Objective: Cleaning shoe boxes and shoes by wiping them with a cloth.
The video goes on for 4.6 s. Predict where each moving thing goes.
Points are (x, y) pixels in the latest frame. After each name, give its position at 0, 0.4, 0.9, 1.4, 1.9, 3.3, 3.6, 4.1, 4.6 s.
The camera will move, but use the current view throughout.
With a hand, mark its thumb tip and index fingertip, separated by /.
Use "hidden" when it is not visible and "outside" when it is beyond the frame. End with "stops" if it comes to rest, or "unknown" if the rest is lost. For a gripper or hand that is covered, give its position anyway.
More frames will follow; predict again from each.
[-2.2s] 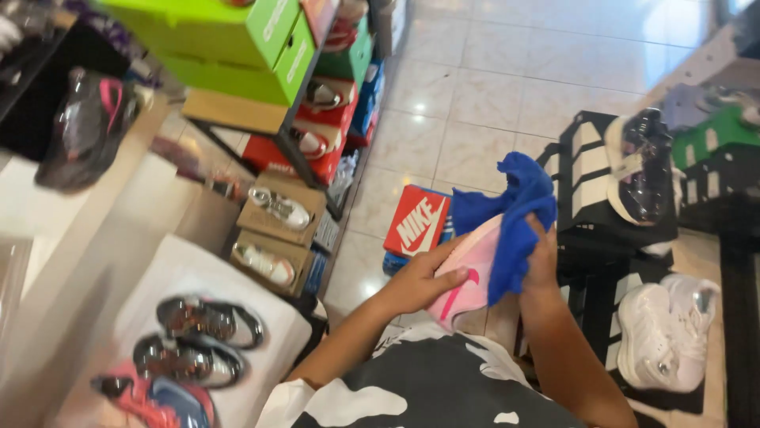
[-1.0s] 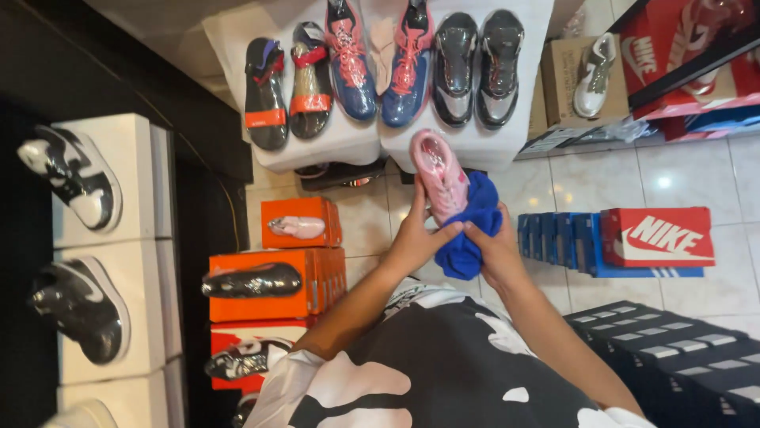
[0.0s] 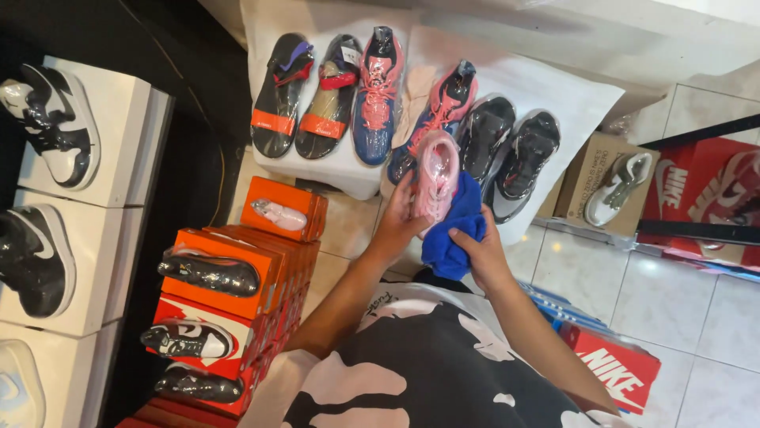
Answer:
small pink sneaker: (435, 180) (455, 164) (480, 170) (390, 59) (442, 250) stops
blue cleaning cloth: (455, 231) (477, 225) (472, 246) (440, 229) (466, 212) (621, 360) (672, 405) outside outside
red Nike shoe box: (613, 371) (613, 371) (613, 371) (613, 371) (613, 371) (689, 347) outside outside outside
left hand: (434, 218)/(413, 171) (454, 219)/(446, 171) (461, 200)/(452, 164) (406, 88)/(381, 65) (454, 150)/(454, 129) (628, 317)/(618, 295) (725, 358)/(734, 335) (694, 383)/(739, 370) (718, 386)/outside
right hand: (449, 232)/(467, 203) (466, 228)/(491, 201) (473, 238)/(499, 225) (435, 222)/(457, 203) (467, 208)/(495, 194) (638, 357)/(636, 361) (673, 393)/(686, 407) outside outside

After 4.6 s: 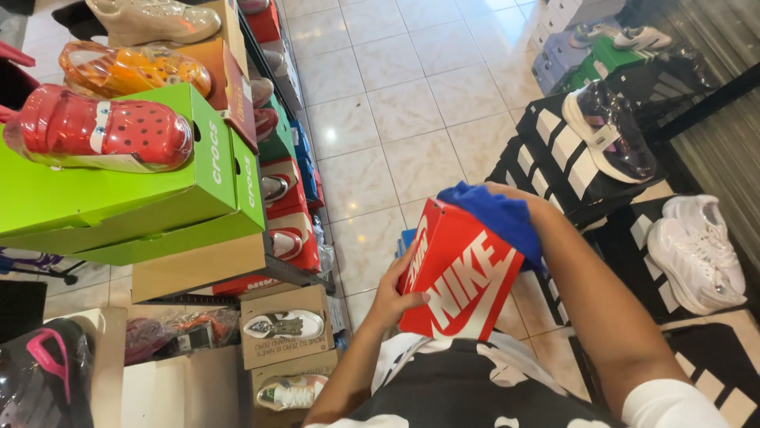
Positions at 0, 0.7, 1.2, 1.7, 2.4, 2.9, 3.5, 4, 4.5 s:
blue cleaning cloth: (501, 218) (447, 202) (455, 231) (485, 249) (468, 376) (468, 423) (454, 358) (435, 283) (474, 369)
red Nike shoe box: (461, 271) (407, 193) (432, 212) (512, 275) outside hidden outside outside outside
left hand: (434, 300)/(417, 243) (401, 246)/(377, 205) (403, 248)/(378, 212) (412, 270)/(371, 251) (448, 416)/outside outside outside outside outside
right hand: (455, 215)/(449, 230) (439, 240)/(439, 210) (447, 246)/(449, 198) (483, 262)/(473, 217) (442, 375)/(442, 375) outside (429, 374)/(422, 332) (426, 331)/(420, 318) (438, 379)/(413, 390)

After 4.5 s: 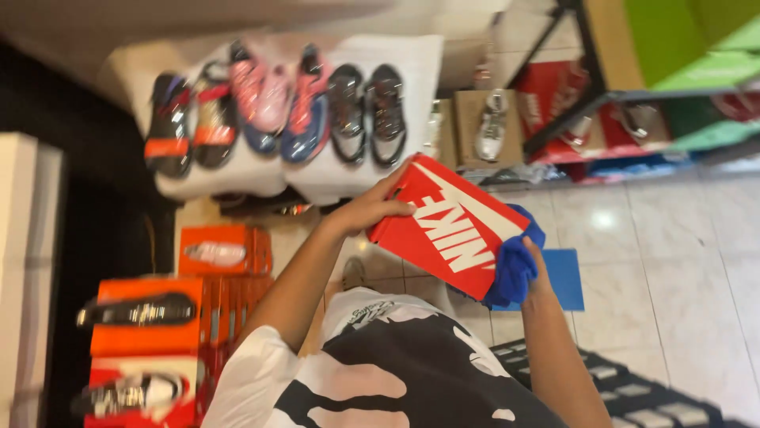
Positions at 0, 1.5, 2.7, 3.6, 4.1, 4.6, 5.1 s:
blue cleaning cloth: (515, 264) (430, 128) (394, 80) (364, 106) (410, 107) (453, 139) (439, 130)
red Nike shoe box: (451, 226) (393, 68) (382, 82) (390, 80) (390, 80) (413, 81) (404, 90)
left hand: (423, 217)/(419, 159) (374, 71)/(359, 56) (329, 137)/(320, 121) (328, 122)/(322, 108) (344, 138)/(329, 121) (410, 132)/(391, 95) (393, 102)/(364, 75)
right hand: (524, 228)/(489, 211) (423, 104)/(427, 105) (392, 86)/(393, 78) (350, 138)/(350, 87) (421, 114)/(415, 93) (445, 102)/(441, 111) (426, 90)/(433, 87)

